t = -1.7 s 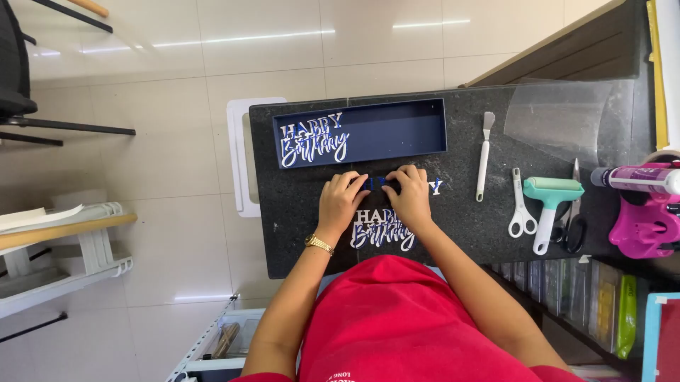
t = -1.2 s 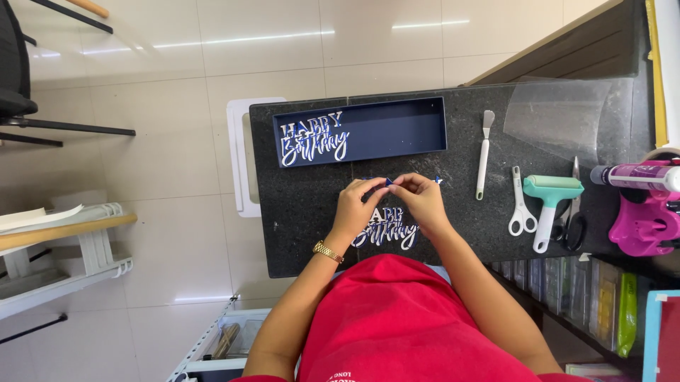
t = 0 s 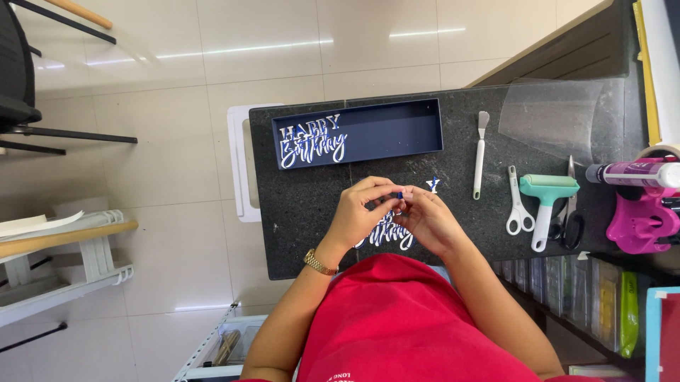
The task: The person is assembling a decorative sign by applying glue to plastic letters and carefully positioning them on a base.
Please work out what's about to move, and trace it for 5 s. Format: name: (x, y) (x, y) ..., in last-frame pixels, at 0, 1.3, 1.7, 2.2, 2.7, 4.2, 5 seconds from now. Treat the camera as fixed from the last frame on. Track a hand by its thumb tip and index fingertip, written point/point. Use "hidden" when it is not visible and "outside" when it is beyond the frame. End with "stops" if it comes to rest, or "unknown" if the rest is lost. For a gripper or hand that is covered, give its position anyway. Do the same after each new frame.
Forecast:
small blue letter A: (398, 195) (386, 183) (396, 184) stops
left hand: (398, 201)/(403, 189) (329, 210)/(330, 206) (348, 215)/(348, 208) (436, 216)/(419, 229) (596, 213)/(601, 207) (668, 215)/(674, 214) outside
right hand: (404, 193)/(399, 196) (389, 189)/(389, 184) (436, 202)/(437, 200) outside outside outside outside

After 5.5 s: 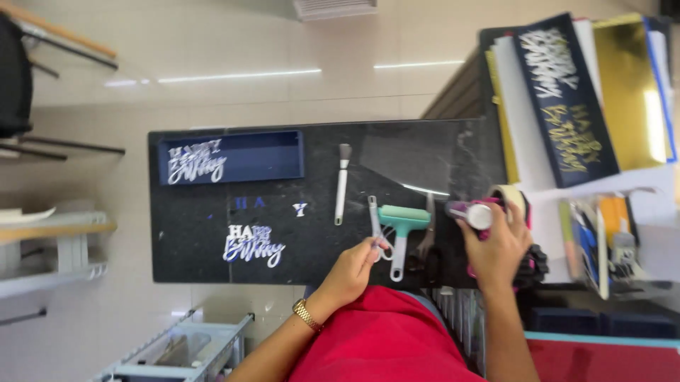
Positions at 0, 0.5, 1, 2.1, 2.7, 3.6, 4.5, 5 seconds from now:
white Happy Birthday cutout base: (253, 245) (253, 245) (253, 245) (253, 245) (253, 245) (254, 244) (250, 251) (135, 258)
blue Birthday lettering: (256, 248) (256, 248) (256, 248) (256, 248) (256, 248) (252, 248) (268, 224) (260, 235)
purple tweezers: (378, 245) (234, 250) (148, 256) (122, 264) (168, 209) (201, 248) (203, 237) (38, 282)
purple and white glue bottle: (472, 214) (300, 249) (197, 261) (312, 266) (237, 240) (177, 251) stops
clear glue bottle cap: (454, 209) (280, 255) (209, 266) (153, 282) (184, 212) stops
left hand: (376, 250)/(384, 250) (261, 267)/(247, 270) (184, 277)/(181, 255) (151, 281)/(146, 282) (192, 219)/(178, 209) (219, 265)/(206, 250) (237, 261)/(214, 251) (102, 286)/(72, 287)
right hand: (460, 222)/(488, 204) (325, 249)/(344, 234) (251, 255)/(264, 251) (398, 303)/(401, 275) (313, 242)/(319, 256) (273, 253)/(276, 250) (295, 234)/(300, 230) (286, 240)/(290, 237)

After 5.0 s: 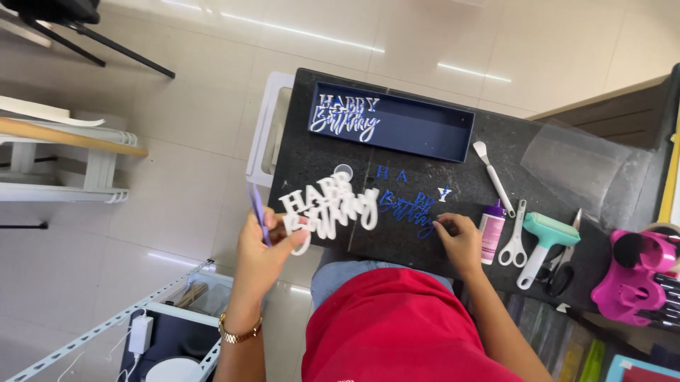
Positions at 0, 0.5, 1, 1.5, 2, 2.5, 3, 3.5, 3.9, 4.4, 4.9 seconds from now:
white Happy Birthday cutout base: (328, 209) (417, 294) (367, 275) (363, 276) (336, 249) (339, 255) stops
purple tweezers: (259, 213) (324, 228) (316, 196) (432, 177) (385, 203) (382, 205) (380, 207) stops
left hand: (307, 233)/(273, 226) (368, 280)/(321, 264) (352, 241)/(313, 234) (358, 241)/(362, 203) (360, 217)/(358, 207) (364, 230)/(354, 187) (369, 237)/(358, 188) (373, 240)/(373, 230) (374, 241)/(373, 228) (371, 242)/(370, 229) (371, 244)/(369, 234)
right hand: (434, 223)/(440, 221) (521, 252)/(462, 235) (459, 223)/(430, 224) (452, 170)/(446, 158) (371, 207)/(377, 196) (381, 235)/(377, 234) (380, 240)/(372, 245) stops

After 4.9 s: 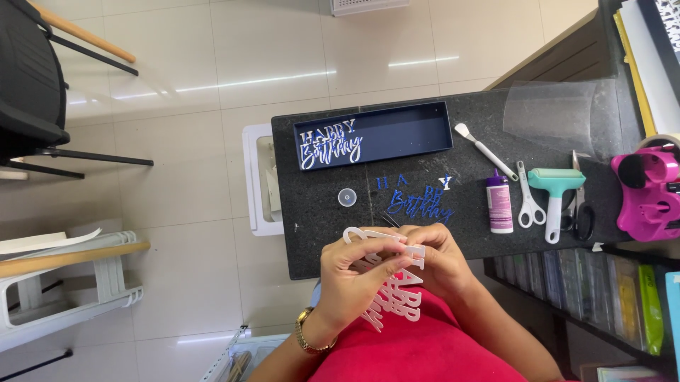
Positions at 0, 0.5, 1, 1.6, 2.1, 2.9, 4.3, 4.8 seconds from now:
white Happy Birthday cutout base: (393, 281) (402, 279) (453, 264) (485, 213) (496, 228) (628, 255) outside outside
small white scissors: (528, 201) (528, 201) (536, 197) (538, 204) (553, 203) (565, 272) (651, 305) (639, 301)
translucent scissors blade cover: (522, 172) (522, 172) (535, 169) (549, 182) (556, 163) (558, 177) stops
left hand: (409, 257)/(404, 249) (417, 255)/(412, 244) (450, 225)/(451, 222) (471, 186)/(476, 170) (479, 201)/(471, 187) (605, 227)/(583, 209) (659, 294)/(615, 242) (656, 298)/(619, 240)
right hand: (410, 252)/(403, 258) (415, 251)/(409, 255) (526, 201)/(527, 193) (536, 201)/(538, 194) (549, 180)/(538, 182) (577, 276)/(549, 256) (653, 317)/(656, 284) (634, 304)/(656, 281)

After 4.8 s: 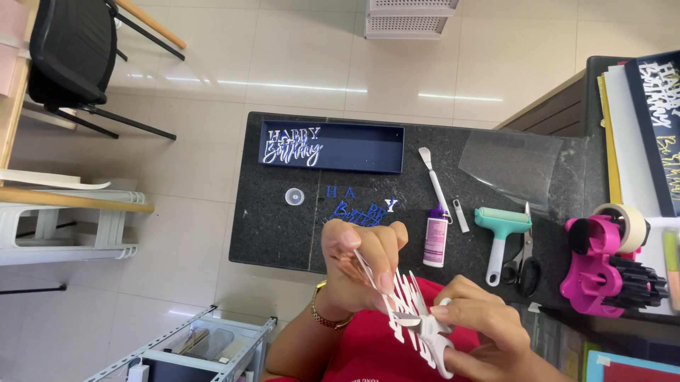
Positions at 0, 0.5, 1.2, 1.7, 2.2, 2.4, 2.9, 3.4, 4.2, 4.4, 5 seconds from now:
white Happy Birthday cutout base: (404, 306) (404, 303) (402, 300) (402, 298) (400, 300) (423, 289) (442, 299) (444, 297) stops
small white scissors: (427, 329) (424, 330) (424, 326) (422, 325) (429, 317) (463, 324) (480, 315) (473, 312) (467, 304) stops
left hand: (384, 311)/(357, 247) (387, 310)/(351, 245) (389, 309)/(352, 242) (387, 306)/(351, 239) (375, 292)/(348, 225) (415, 266)/(378, 210) (443, 264)/(429, 251) (449, 268)/(427, 260) (444, 267)/(420, 263) stops
right hand: (430, 333)/(438, 311) (430, 341)/(434, 313) (429, 342)/(435, 312) (427, 340)/(433, 310) (436, 337)/(438, 298) (468, 349)/(439, 301) (457, 326)/(432, 264) (478, 340)/(453, 300) (484, 340)/(455, 301) stops

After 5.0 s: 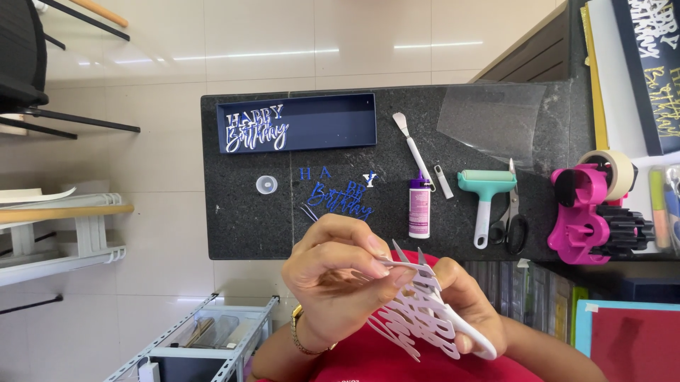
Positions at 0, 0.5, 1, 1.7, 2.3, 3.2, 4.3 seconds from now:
white Happy Birthday cutout base: (416, 308) (415, 306) (414, 307) (408, 304) (400, 297) (348, 270) (248, 279)
small white scissors: (442, 303) (439, 305) (440, 308) (435, 304) (447, 283) (465, 149) (414, 149)
left hand: (410, 273)/(380, 274) (411, 277)/(379, 275) (408, 280)/(380, 273) (407, 276)/(376, 271) (393, 275)/(358, 271) (340, 230)/(317, 229) (225, 244)/(231, 237)
right hand: (461, 345)/(431, 299) (453, 349)/(426, 297) (458, 351)/(423, 297) (452, 349)/(427, 294) (466, 323)/(421, 246) (473, 158)/(484, 147) (255, 237)/(262, 254)

